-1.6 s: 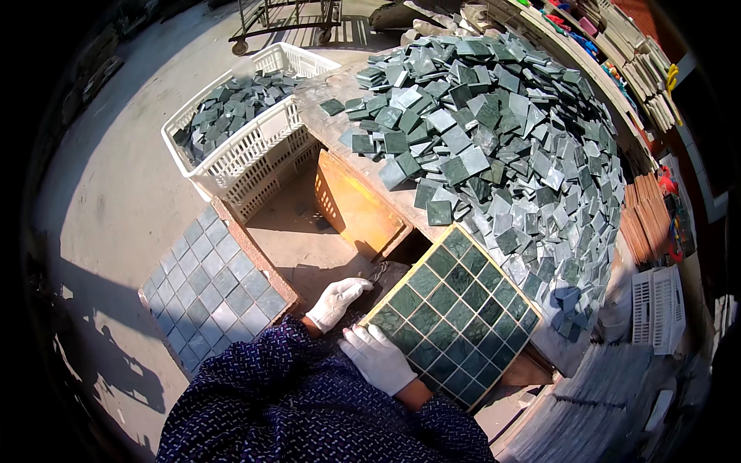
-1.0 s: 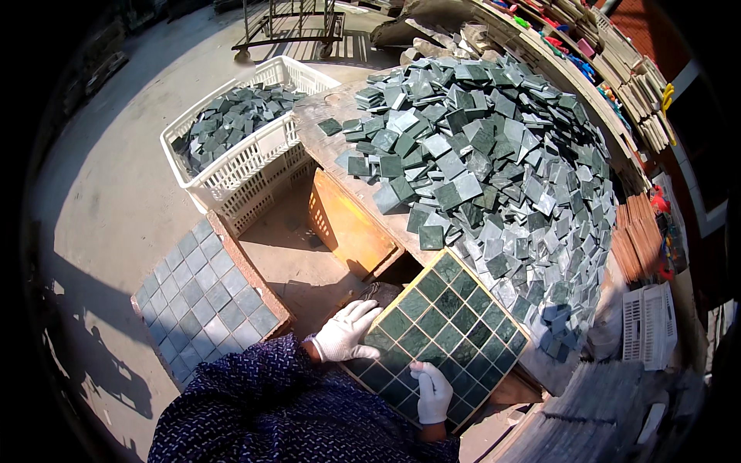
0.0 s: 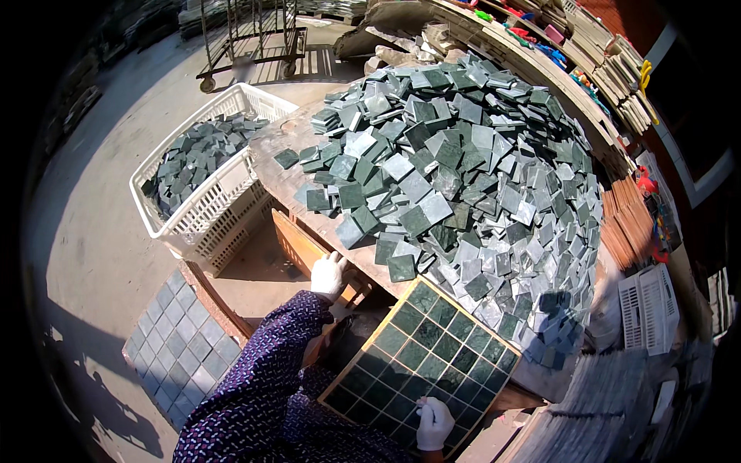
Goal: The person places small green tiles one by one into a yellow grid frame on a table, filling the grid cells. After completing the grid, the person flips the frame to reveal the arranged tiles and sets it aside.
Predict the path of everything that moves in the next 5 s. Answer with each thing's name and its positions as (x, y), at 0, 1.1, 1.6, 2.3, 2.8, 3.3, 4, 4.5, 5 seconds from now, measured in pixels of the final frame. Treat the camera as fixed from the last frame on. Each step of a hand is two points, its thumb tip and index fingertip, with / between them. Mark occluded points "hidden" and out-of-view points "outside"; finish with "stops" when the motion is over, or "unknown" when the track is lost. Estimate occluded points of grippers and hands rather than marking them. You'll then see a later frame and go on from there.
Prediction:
yellow grid frame: (421, 365) (427, 365) (445, 379) (445, 379) hidden hidden hidden (423, 392) (432, 376)
orange grid frame: (315, 257) (281, 273) (234, 320) (394, 392) (427, 379) (435, 375) (439, 378) hidden hidden
left hand: (350, 273)/(342, 266) (260, 281)/(260, 271) (146, 339)/(167, 304) (305, 363)/(312, 348) (379, 339)/(357, 333) (374, 325)/(378, 317) (404, 327)/(406, 314) (368, 362)/(393, 350) (382, 330)/(407, 311)
right hand: (427, 405)/(424, 400) (421, 401)/(421, 396) (346, 401)/(356, 374) (423, 449)/(417, 442) (435, 442)/(427, 448) (468, 408)/(477, 403) (486, 400)/(491, 391) (477, 418)/(484, 410) (506, 390)/(509, 383)

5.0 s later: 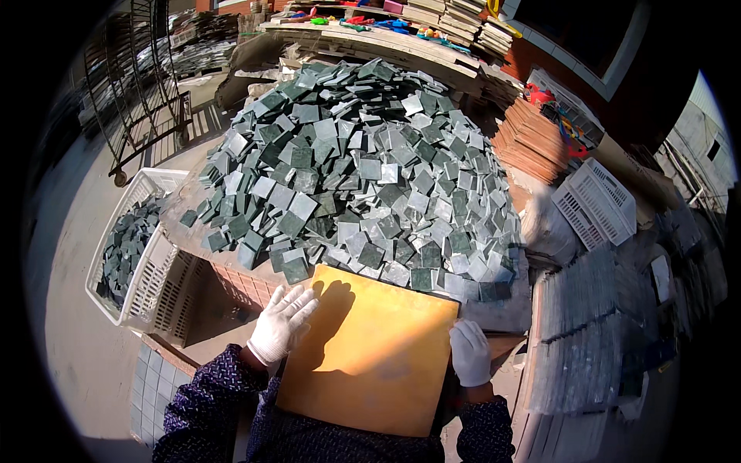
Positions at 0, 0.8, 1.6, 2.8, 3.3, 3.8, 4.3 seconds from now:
yellow grid frame: (368, 352) (363, 358) (370, 359) (432, 188) (424, 195) stops
small dark green tile: hidden hidden hidden hidden (383, 278) (333, 343) (198, 281)
left hand: (304, 326)/(315, 302) (346, 303)/(339, 275) (272, 365)/(288, 337) (383, 213)/(374, 189) (299, 293)/(301, 281) (330, 351)/(329, 326) (189, 286)/(196, 282)
right hand: (452, 338)/(452, 330) (410, 323)/(426, 299) (467, 401)/(461, 371) (452, 243)/(476, 227) (392, 279)/(393, 270) (351, 333)/(341, 329) (385, 346)/(377, 335)

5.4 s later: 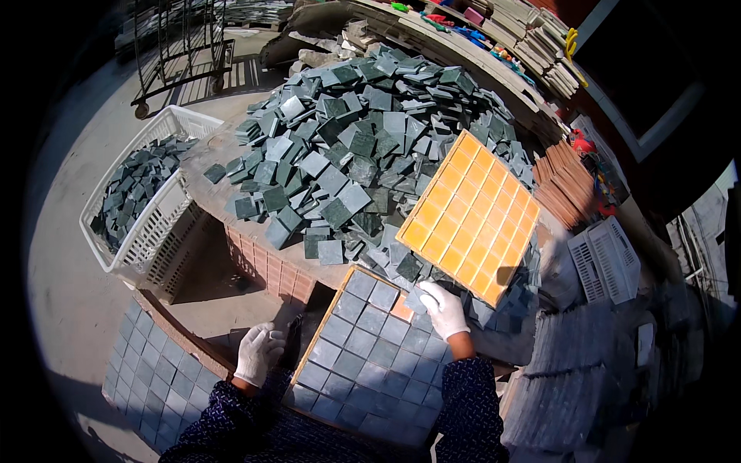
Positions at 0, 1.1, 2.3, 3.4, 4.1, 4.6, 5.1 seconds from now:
small grey-green tile: (417, 301) (402, 308) stops
left hand: (266, 327)/(272, 327) (374, 342)/(380, 322) (373, 318)/(370, 278) (357, 316)/(353, 278) (355, 355)/(353, 311) (347, 365)/(345, 321) (325, 387)/(334, 342)
right hand: (420, 296)/(418, 285) (405, 316)/(428, 294) (399, 351)/(431, 325) (340, 349)/(373, 317) (354, 335)/(386, 303) (369, 337)/(403, 305) (413, 349)/(445, 321)

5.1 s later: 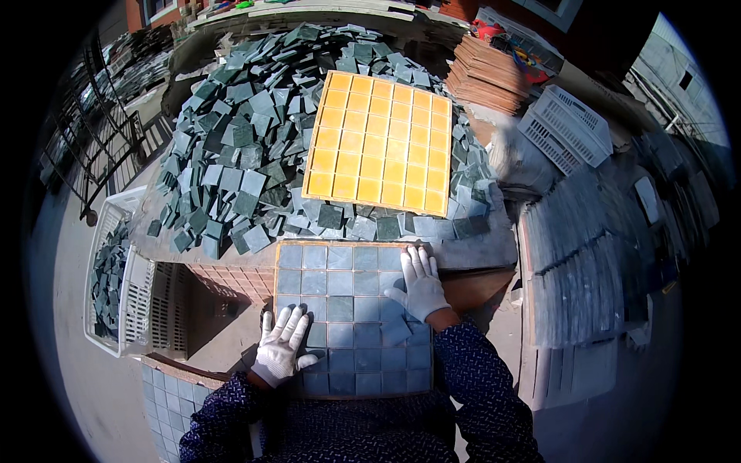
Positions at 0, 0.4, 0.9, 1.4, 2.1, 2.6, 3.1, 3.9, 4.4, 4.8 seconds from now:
left hand: (317, 363)/(303, 316) (314, 372)/(301, 328) (315, 383)/(303, 344) (317, 381)/(308, 345) (320, 378)/(311, 343) (357, 393)/(355, 353) (333, 400)/(331, 368) (338, 395)/(330, 356) (314, 384)/(292, 345) (308, 370)/(270, 330)
right hand: (386, 292)/(405, 251) (358, 329)/(365, 295) (394, 349)/(399, 323) (338, 330)/(346, 291) (348, 387)/(350, 348) (395, 311)/(423, 277) (430, 338)/(458, 308) (404, 308)/(430, 292) (417, 350)/(442, 320) (408, 390)/(439, 348)

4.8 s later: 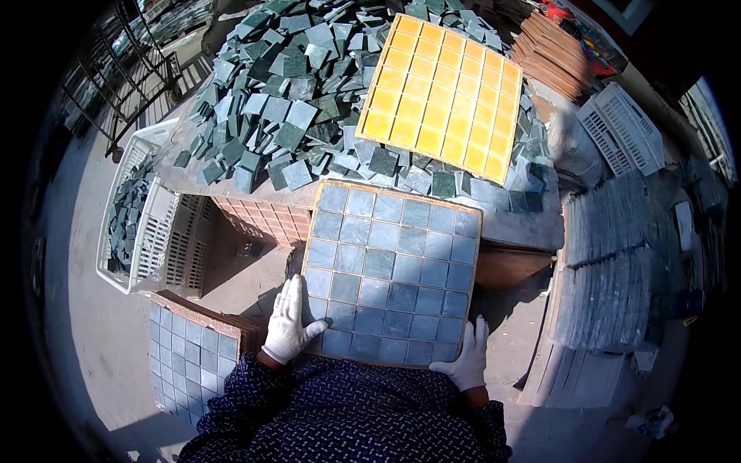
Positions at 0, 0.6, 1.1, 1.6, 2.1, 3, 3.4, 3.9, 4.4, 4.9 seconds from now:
orange grid frame: (390, 277) (390, 277) (390, 277) (390, 277) (390, 274) (388, 277) (388, 274) (384, 278) (392, 281) (241, 297)
small grey-green tile: (388, 208) (388, 208) (388, 208) (388, 208) (388, 208) (388, 208) (388, 208) (389, 209) (388, 211) (175, 260)
left hand: (329, 327)/(295, 279) (323, 319)/(290, 279) (356, 342)/(354, 297) (316, 266)/(292, 232) (321, 276)/(294, 247) (381, 313)/(384, 272) (295, 289)/(288, 271) (322, 269)/(320, 270) (314, 267)/(324, 265) (195, 342)/(203, 342)
right hand: (429, 362)/(469, 323) (400, 350)/(438, 309) (456, 339)/(486, 312) (473, 335)/(497, 315) (460, 329)/(470, 317) (441, 332)/(465, 317) (445, 331)/(466, 315) (462, 331)/(466, 319) (469, 346)/(470, 327) (325, 297)/(315, 275)

